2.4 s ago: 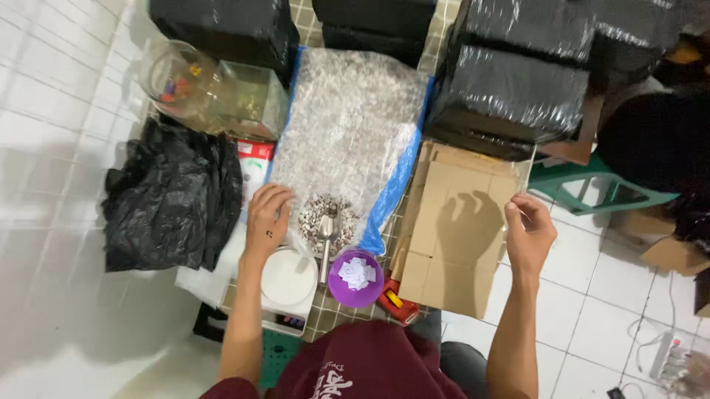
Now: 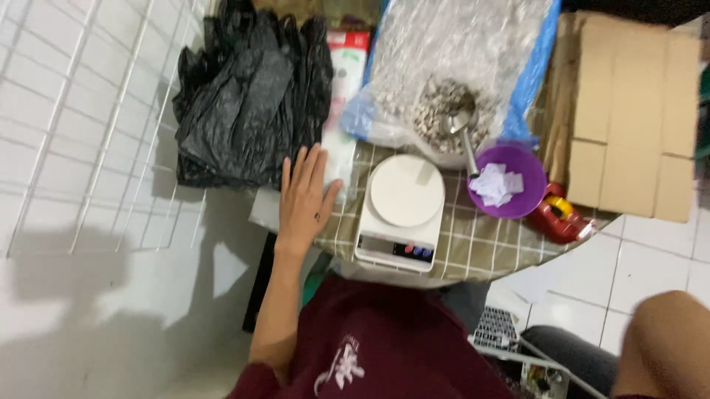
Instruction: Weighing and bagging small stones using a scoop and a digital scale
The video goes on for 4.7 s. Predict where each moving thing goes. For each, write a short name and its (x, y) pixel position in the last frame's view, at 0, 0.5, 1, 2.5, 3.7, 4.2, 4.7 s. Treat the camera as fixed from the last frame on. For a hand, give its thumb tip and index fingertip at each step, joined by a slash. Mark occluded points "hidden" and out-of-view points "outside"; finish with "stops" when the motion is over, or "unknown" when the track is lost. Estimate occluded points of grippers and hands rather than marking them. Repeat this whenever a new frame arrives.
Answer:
left hand: (343, 180)/(327, 154) (322, 173)/(324, 157) (315, 159)/(315, 159) (584, 393)/(594, 397) (521, 315)/(521, 313) (626, 345)/(628, 341) (677, 333)/(698, 319)

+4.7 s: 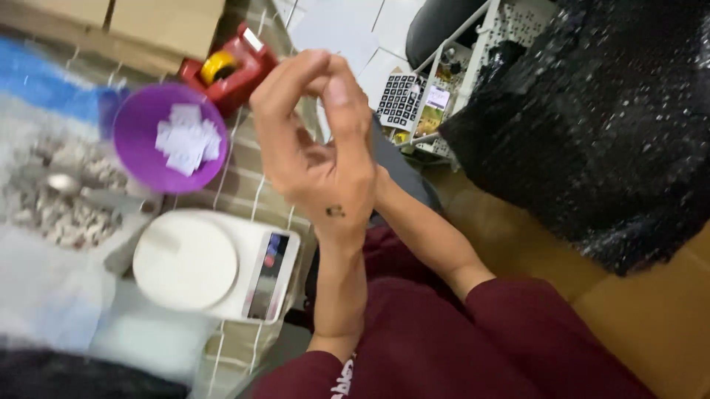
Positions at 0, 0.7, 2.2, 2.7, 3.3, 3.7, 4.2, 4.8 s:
small clear plastic bag: hidden (126, 333) (152, 301) (47, 314) outside outside outside outside
left hand: (336, 88)/(313, 61) (154, 315)/(82, 337) (153, 389)/outside outside outside outside outside outside
right hand: (296, 133)/(300, 100) (203, 274)/(183, 252) (179, 217)/(160, 190) (132, 221)/(117, 197) outside (148, 162)/(90, 136) outside outside

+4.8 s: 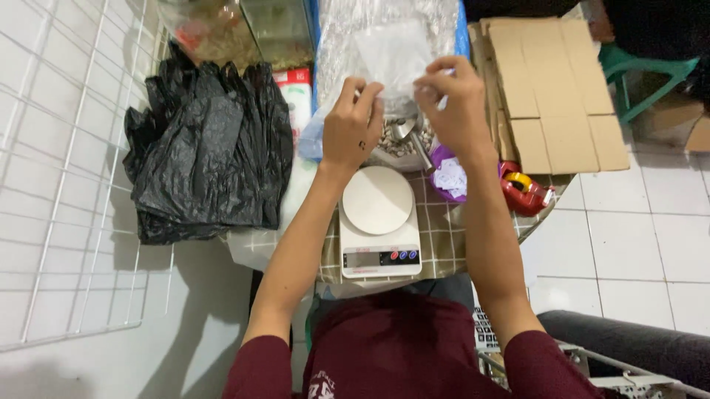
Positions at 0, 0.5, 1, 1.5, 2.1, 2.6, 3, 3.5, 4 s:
small clear plastic bag: (394, 61) (404, 72) (401, 81) (373, 92) (392, 86) (386, 91) (394, 95) (385, 70) (386, 65)
left hand: (375, 97)/(381, 91) (383, 97)/(385, 88) (393, 93)/(380, 96) (398, 129)/(390, 110) (379, 117)/(376, 95) (379, 105)/(365, 91) (386, 113)/(374, 96) (363, 88)/(351, 99) (366, 91)/(365, 85)
right hand: (416, 90)/(416, 83) (421, 84)/(435, 93) (423, 86)/(435, 98) (425, 94)/(411, 93) (408, 120)/(411, 88) (402, 120)/(409, 94) (410, 109)/(421, 104) (423, 88)/(434, 84) (430, 76)/(429, 63)

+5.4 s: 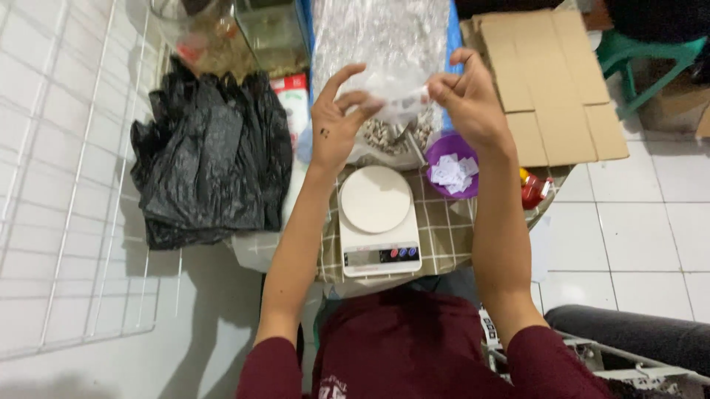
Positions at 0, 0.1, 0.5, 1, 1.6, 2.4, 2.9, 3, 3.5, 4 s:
small clear plastic bag: (396, 94) (398, 93) (405, 89) (390, 83) (379, 65) (384, 71) (384, 63) (386, 63) (386, 63) (376, 91)
left hand: (383, 105)/(362, 66) (375, 105)/(367, 72) (390, 120)/(368, 96) (381, 112)/(374, 99) (365, 103)/(362, 111) (369, 97)/(369, 104) (385, 96)/(366, 110) (376, 97)/(366, 111) (367, 100)/(367, 107) (339, 94)/(379, 72)
right hand: (431, 86)/(447, 65) (432, 85)/(444, 67) (416, 114)/(436, 80) (408, 99)/(413, 86) (417, 72)/(436, 78) (430, 76)/(425, 65) (419, 75)/(425, 69) (429, 73)/(429, 70) (431, 73)/(424, 64) (416, 91)/(410, 71)

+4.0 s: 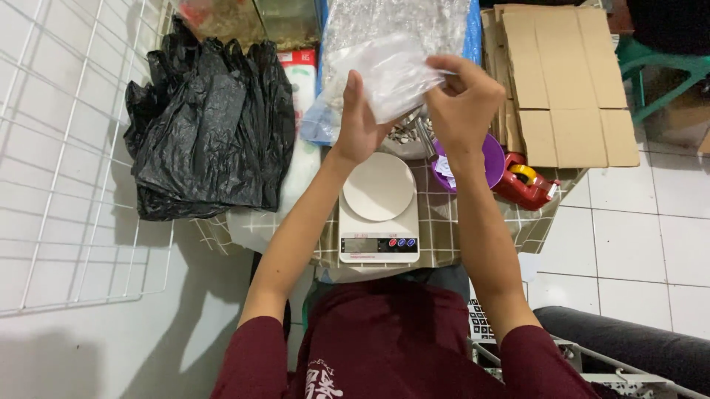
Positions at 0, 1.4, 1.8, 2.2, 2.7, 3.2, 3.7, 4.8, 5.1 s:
small clear plastic bag: (390, 75) (357, 83) (358, 84) (360, 74) (371, 62) (362, 33) outside outside (364, 4)
metal scoop: (423, 130) (423, 130) (414, 107) (415, 88) (414, 81) (404, 71) hidden hidden (394, 50)
left hand: (353, 75)/(395, 55) (345, 59)/(363, 61) (357, 76)/(384, 69) (360, 71)/(371, 50) (376, 33)/(380, 37) (340, 13)/(344, 18) outside outside outside
right hand: (433, 79)/(430, 56) (420, 156)/(447, 150) (437, 134)/(445, 148) (453, 110)/(434, 100) (438, 109)/(432, 104) (433, 102)/(429, 100) (403, 69)/(405, 65) (398, 61)/(401, 59) (421, 69)/(416, 80)

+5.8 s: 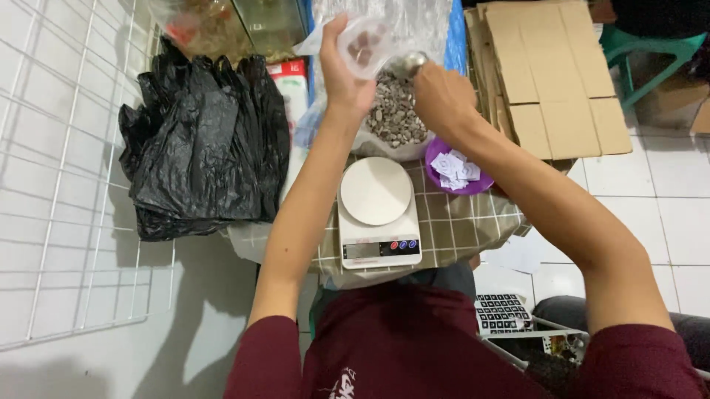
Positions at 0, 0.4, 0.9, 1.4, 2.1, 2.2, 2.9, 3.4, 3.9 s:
small clear plastic bag: (361, 44) (373, 41) (350, 38) (351, 49) (340, 86) (341, 87) (345, 92) (347, 91) (361, 88)
metal scoop: (414, 63) (407, 73) (399, 86) (390, 99) (457, 101) (450, 115) (427, 113) (435, 107) (451, 93)
left hand: (346, 18)/(352, 22) (356, 19)/(368, 22) (342, 15)/outside (349, 31)/(346, 25) (317, 68)/(324, 50) (321, 68)/(331, 57) (321, 73)/(335, 66) (318, 79)/(332, 71) (335, 72)/(366, 65)
right hand: (435, 87)/(430, 88) (435, 64)/(425, 73) (377, 72)/(383, 79) (421, 96)/(439, 99) (484, 90)/(521, 119) (472, 105)/(513, 134) (434, 113)/(458, 120) (454, 107)/(474, 131) (482, 94)/(486, 119)

